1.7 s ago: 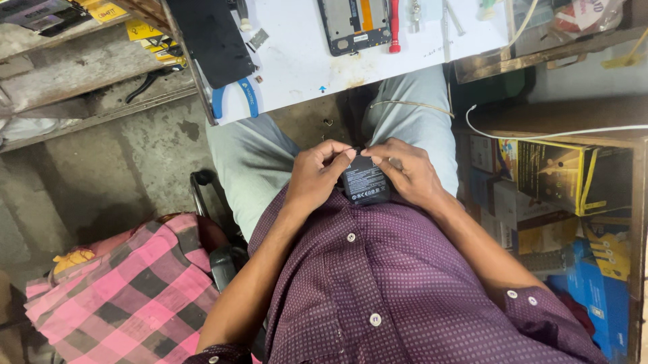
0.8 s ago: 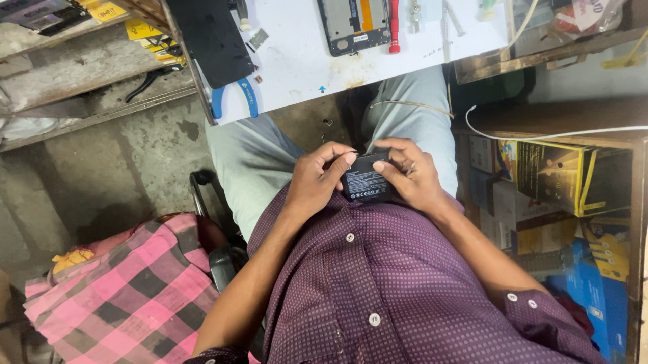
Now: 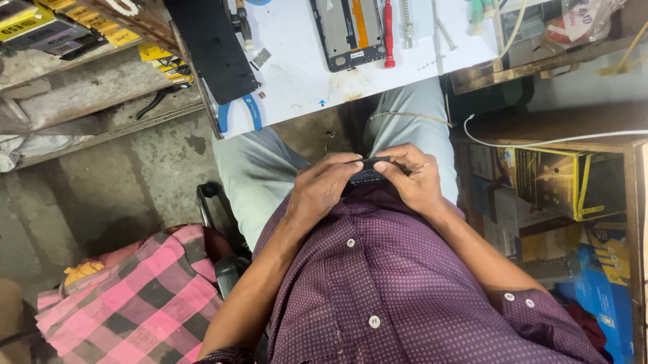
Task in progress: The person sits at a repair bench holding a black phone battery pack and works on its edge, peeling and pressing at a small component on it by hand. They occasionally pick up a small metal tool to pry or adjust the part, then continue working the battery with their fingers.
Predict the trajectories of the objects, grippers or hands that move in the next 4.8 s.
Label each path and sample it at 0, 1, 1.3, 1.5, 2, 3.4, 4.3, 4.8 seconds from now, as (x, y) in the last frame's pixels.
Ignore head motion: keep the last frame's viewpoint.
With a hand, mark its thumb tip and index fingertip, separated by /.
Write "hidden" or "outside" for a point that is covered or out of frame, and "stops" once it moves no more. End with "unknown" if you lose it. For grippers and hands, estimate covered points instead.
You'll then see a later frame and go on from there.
black phone battery: (367, 172) (342, 85) (315, 33) (309, 38) (311, 36) (309, 53) (311, 91) (309, 98)
metal tweezers: hidden hidden (381, 38) (376, 40) (371, 29) (346, 22) (355, 35) (354, 39)
left hand: (353, 170)/(358, 163) (332, 96)/(330, 79) (307, 42)/(309, 23) (301, 44)/(300, 26) (294, 45)/(294, 27) (295, 43)/(283, 9) (289, 49)/(287, 35) (285, 42)/(286, 47)
right hand: (380, 166)/(381, 157) (368, 82)/(371, 70) (341, 34)/(332, 19) (338, 40)/(324, 27) (328, 52)/(317, 33) (304, 39)/(308, 27) (314, 50)/(313, 41) (315, 52)/(311, 46)

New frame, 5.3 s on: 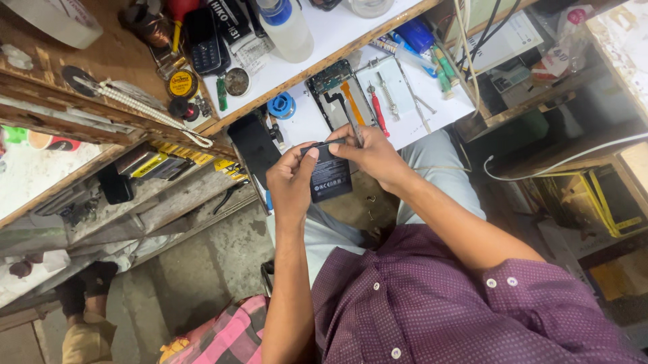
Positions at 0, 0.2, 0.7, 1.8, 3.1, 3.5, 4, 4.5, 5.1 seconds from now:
black phone battery: (329, 172) (326, 168) (330, 179) (332, 160) (332, 172) (329, 160) (329, 151) (329, 152) (329, 156)
metal tweezers: (356, 133) (356, 136) (355, 134) (362, 183) (353, 193) (356, 164) (351, 191) (349, 195) (350, 198)
left hand: (314, 152)/(316, 145) (316, 153)/(315, 148) (319, 159)/(321, 153) (320, 164)/(321, 154) (315, 158)/(319, 151) (310, 158)/(316, 153) (312, 162)/(302, 145) (316, 167)/(312, 154) (316, 168)/(312, 157)
right hand: (331, 149)/(328, 143) (332, 154)/(331, 141) (334, 152)/(333, 146) (350, 163)/(341, 158) (356, 166)/(332, 160) (336, 165)/(334, 146) (341, 166)/(333, 155) stops

